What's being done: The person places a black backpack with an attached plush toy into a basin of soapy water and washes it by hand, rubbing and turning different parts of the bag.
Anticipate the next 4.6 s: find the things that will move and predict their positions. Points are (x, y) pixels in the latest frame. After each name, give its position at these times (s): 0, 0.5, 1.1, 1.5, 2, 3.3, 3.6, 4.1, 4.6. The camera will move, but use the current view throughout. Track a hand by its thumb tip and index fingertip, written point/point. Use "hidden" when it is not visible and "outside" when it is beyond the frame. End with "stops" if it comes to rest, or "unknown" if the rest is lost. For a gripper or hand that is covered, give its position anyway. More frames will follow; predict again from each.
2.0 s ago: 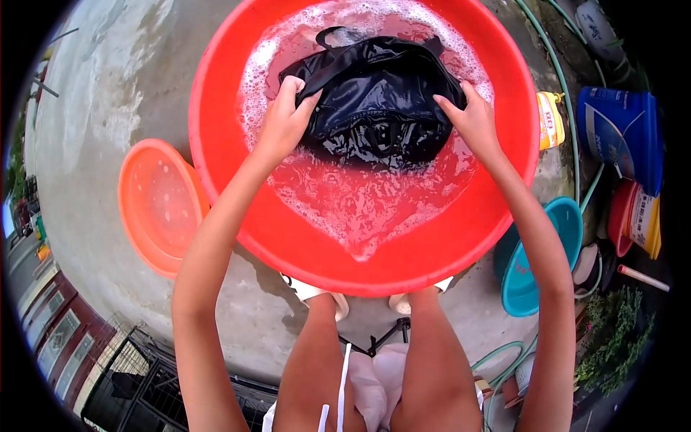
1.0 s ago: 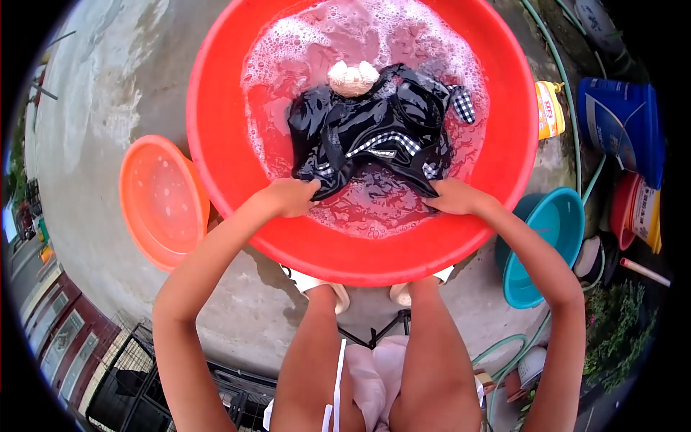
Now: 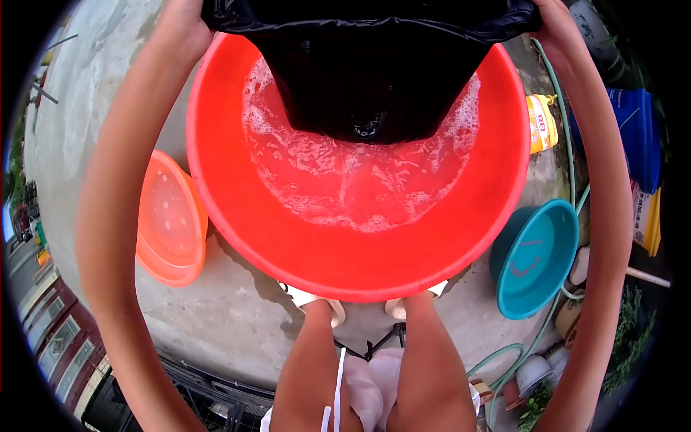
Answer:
black bag with plush toy: (369, 65) (365, 123) (368, 123) (372, 171) (368, 134) (368, 194) (380, 266) (412, 359) outside
left hand: outside (313, 170)/(298, 166) (318, 206)/(311, 196) (289, 203)/(294, 205) (263, 108)/(278, 104) (232, 154)/(229, 152) (221, 222)/(213, 221) (234, 335)/(219, 325) (81, 375)/(82, 369)
right hand: (501, 3)/(499, 13) (429, 168)/(436, 164) (437, 204)/(437, 200) (479, 210)/(476, 207) (492, 120)/(491, 119) (495, 185)/(487, 171) (521, 229)/(511, 213) (586, 286)/(583, 283) unknown

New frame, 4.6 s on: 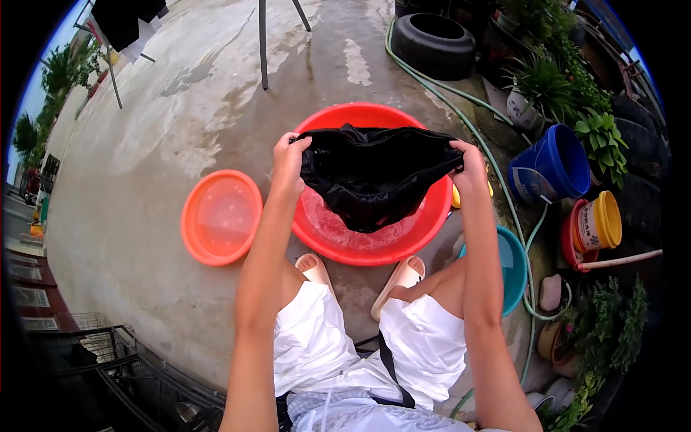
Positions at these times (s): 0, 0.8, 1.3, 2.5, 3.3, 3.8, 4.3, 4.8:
black bag with plush toy: (374, 175) (363, 164) (364, 163) (385, 170) (370, 184) (366, 168) (381, 178) (367, 188)
left hand: (307, 138)/(305, 139) (297, 126)/(295, 125) (304, 122)/(302, 123) (373, 145)/(366, 135) (386, 161)/(380, 153) (372, 132)/(365, 121) (383, 141)/(377, 126) (344, 189)/(349, 161)
right hand: (451, 140)/(450, 140) (433, 127)/(432, 125) (434, 124)/(432, 122) (417, 124)/(413, 119) (382, 129)/(381, 117) (403, 105)/(402, 104) (365, 204)/(358, 206) (373, 195)/(365, 197)

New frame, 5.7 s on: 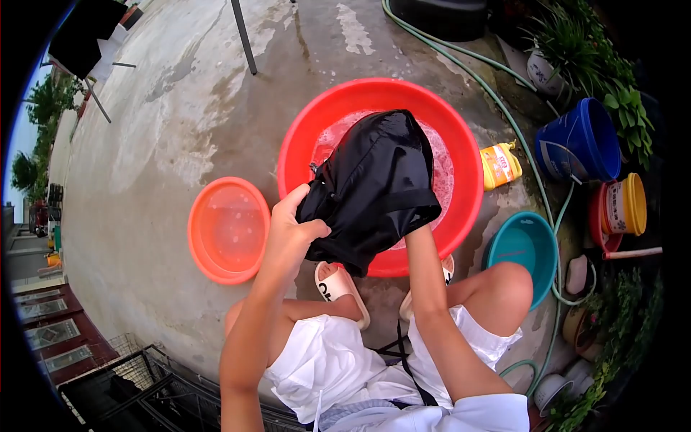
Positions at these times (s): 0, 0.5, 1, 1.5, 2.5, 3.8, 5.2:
black bag with plush toy: (373, 187) (384, 178) (388, 139) (426, 173) (446, 153) (447, 133) (427, 139)
left hand: (329, 230)/(331, 195) (349, 170)/(336, 169) (365, 99)/(349, 96) (436, 151)/(425, 141) (437, 118)/(431, 107) (417, 96)/(415, 105) (370, 114)/(373, 111)
right hand: (388, 158)/(379, 158) (394, 139)/(379, 130) (392, 81)/(383, 89) (434, 113)/(429, 125) (488, 102)/(488, 89) (494, 85)/(460, 72) (535, 66)/(495, 45)

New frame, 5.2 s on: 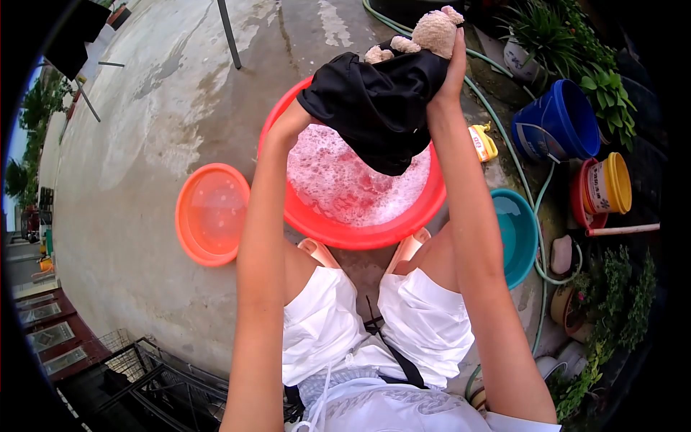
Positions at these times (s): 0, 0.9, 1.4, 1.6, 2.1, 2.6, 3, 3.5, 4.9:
black bag with plush toy: (378, 103) (396, 127) (375, 120) (360, 141) (338, 147) (352, 130) (363, 121) (370, 121) (373, 132)
left hand: (329, 86)/(335, 86) (367, 104)/(369, 92) (325, 95)/(325, 88) (305, 96)/(300, 93) (308, 99)/(304, 93) (282, 98)/(280, 94) (298, 87)/(288, 75) (288, 84)/(283, 85) (302, 78)/(303, 66)
right hand: (468, 30)/(432, 18) (479, 43)/(457, 70) (428, 85)/(432, 115) (396, 142)/(398, 160) (356, 121)/(344, 132) (411, 108)/(410, 97) (441, 95)/(447, 89) (429, 77)/(447, 75) (441, 95)/(442, 96)

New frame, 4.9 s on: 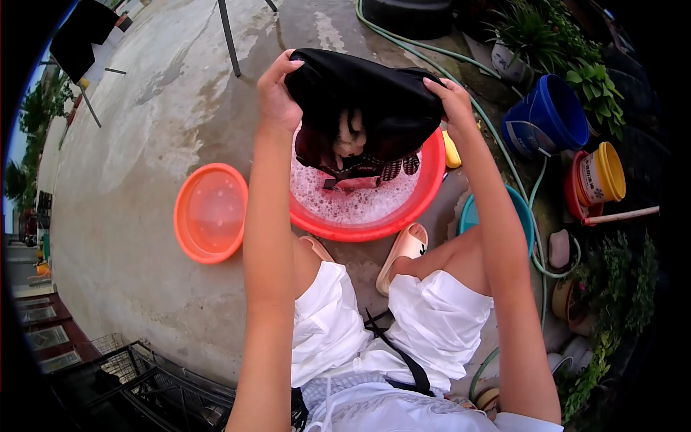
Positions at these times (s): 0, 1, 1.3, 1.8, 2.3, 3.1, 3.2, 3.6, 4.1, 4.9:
black bag with plush toy: (363, 111) (357, 169) (351, 174) (343, 173) (340, 158) (343, 167) (341, 166) (334, 135) (337, 151) (336, 161)
left hand: (300, 60)/(301, 51) (314, 172)/(314, 166) (343, 184)/(346, 162) (344, 194)/(340, 186) (329, 165)/(324, 164) (338, 159)/(335, 156) (338, 162)/(334, 158) (327, 153)/(321, 151) (334, 164)/(334, 164) (329, 156)/(326, 154)
right hand: (424, 80)/(425, 82) (398, 149)/(401, 140) (374, 181)/(381, 167) (361, 197)/(367, 187) (371, 166)/(369, 159) (355, 164)/(359, 161) (354, 161)/(357, 157) (353, 151)/(357, 143) (353, 169)/(355, 171) (350, 151)/(354, 147)

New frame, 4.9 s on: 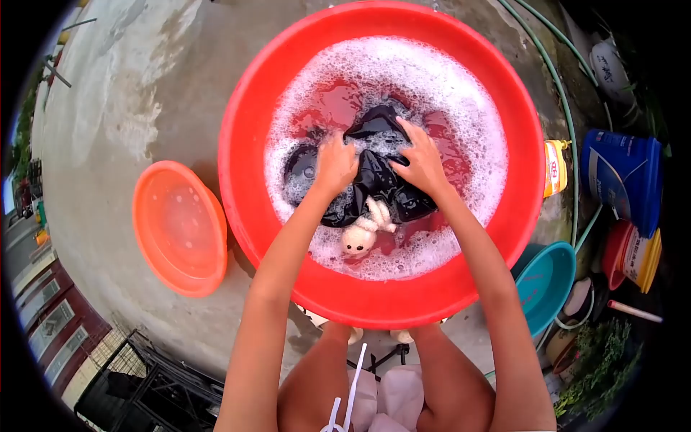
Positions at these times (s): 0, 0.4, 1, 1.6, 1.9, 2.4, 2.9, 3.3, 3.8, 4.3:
black bag with plush toy: (367, 173) (366, 178) (362, 180) (369, 180) (366, 173) (373, 168) (376, 171) (376, 179) (379, 184) (389, 186)
left hand: (354, 158)/(350, 153) (353, 150)/(350, 141) (349, 223)/(340, 199) (349, 176)/(343, 163) (347, 174)/(337, 162) (350, 223)/(352, 196) (359, 185)/(354, 176) (378, 165)/(366, 114) (398, 163)/(376, 147) (389, 166)/(377, 139)
right hand: (394, 163)/(402, 155) (400, 147)/(401, 146) (390, 197)/(404, 190) (382, 155)/(390, 152) (387, 167)/(393, 161) (386, 214)/(401, 190) (400, 176)/(401, 155) (407, 218)/(430, 161) (397, 190)/(420, 157) (412, 183)/(432, 149)

